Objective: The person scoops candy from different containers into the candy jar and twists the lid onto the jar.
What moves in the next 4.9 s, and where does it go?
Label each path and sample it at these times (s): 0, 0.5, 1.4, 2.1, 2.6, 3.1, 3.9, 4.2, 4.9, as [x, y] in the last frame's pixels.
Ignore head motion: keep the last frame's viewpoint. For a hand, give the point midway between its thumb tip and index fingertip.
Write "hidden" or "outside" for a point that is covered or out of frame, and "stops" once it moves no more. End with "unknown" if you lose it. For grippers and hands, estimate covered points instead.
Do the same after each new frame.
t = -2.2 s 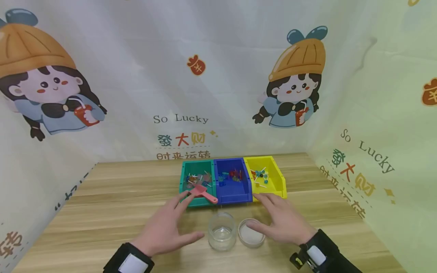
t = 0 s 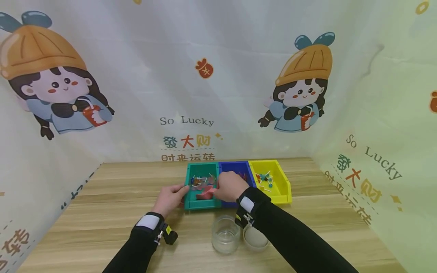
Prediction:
pink plastic scoop: [206, 195] [208, 191] [198, 182] [196, 180] [197, 176] [201, 176] [209, 177] [212, 176] [224, 180]
right hand: [214, 191] [212, 186] [200, 183] stops

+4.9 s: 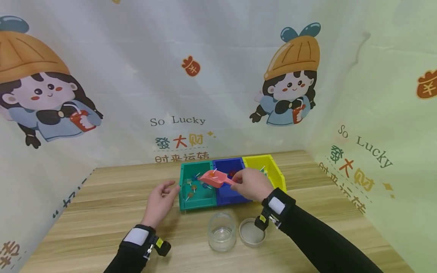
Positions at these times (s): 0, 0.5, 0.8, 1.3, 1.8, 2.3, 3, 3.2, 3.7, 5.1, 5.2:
pink plastic scoop: [216, 179] [226, 183] [232, 188] [239, 195] [244, 198] [243, 207] [238, 210] [236, 211] [237, 210] [240, 188] [240, 185]
left hand: [175, 180] [183, 183] [193, 194] [208, 212] [218, 220] [218, 220] [218, 220] [218, 220] [218, 220] [189, 187] [185, 185]
right hand: [226, 183] [235, 187] [242, 190] [248, 196] [254, 197] [253, 200] [244, 199] [242, 199] [243, 198] [248, 185] [248, 183]

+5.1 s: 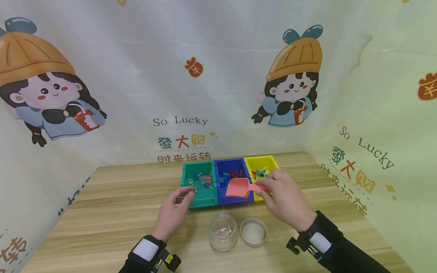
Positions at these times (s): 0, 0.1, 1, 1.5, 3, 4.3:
pink plastic scoop: [241, 188] [242, 185] [243, 179] [238, 185] [225, 183] [226, 176]
left hand: [191, 186] [187, 184] [178, 178] stops
right hand: [249, 185] [249, 183] [246, 178] [239, 183] [225, 182] [227, 178]

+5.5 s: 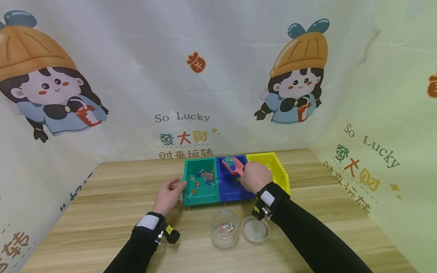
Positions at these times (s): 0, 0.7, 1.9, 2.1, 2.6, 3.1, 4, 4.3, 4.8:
pink plastic scoop: [234, 167] [241, 168] [245, 174] [246, 176] [248, 183] [251, 190] [247, 207] [245, 207] [241, 209]
left hand: [180, 177] [183, 179] [209, 207] [214, 213] [219, 218] stops
right hand: [237, 176] [245, 175] [252, 178] [254, 180] [257, 185] [260, 190] [255, 198] [250, 199] [245, 199]

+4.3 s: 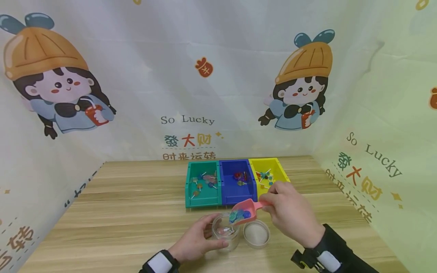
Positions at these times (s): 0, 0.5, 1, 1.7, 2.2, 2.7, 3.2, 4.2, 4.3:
pink plastic scoop: [247, 210] [244, 212] [244, 210] [245, 211] [246, 209] [246, 199] [255, 179] [279, 177] [279, 178]
left hand: [221, 221] [220, 221] [221, 221] [222, 221] [218, 216] [211, 199] [190, 181] [184, 176] [185, 176]
right hand: [253, 202] [248, 202] [249, 200] [251, 202] [251, 201] [254, 194] [261, 181] [279, 175] [279, 176]

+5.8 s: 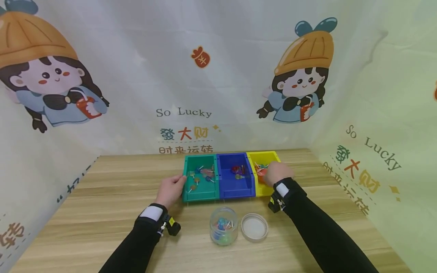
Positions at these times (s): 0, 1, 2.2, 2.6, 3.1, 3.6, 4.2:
pink plastic scoop: [263, 174] [261, 170] [265, 164] [268, 165] [269, 163] [270, 164] [271, 168]
left hand: [182, 172] [183, 172] [179, 171] [179, 169] [184, 173] [191, 181] [201, 195]
right hand: [260, 176] [260, 175] [264, 176] [266, 174] [269, 171] [272, 171] [273, 175]

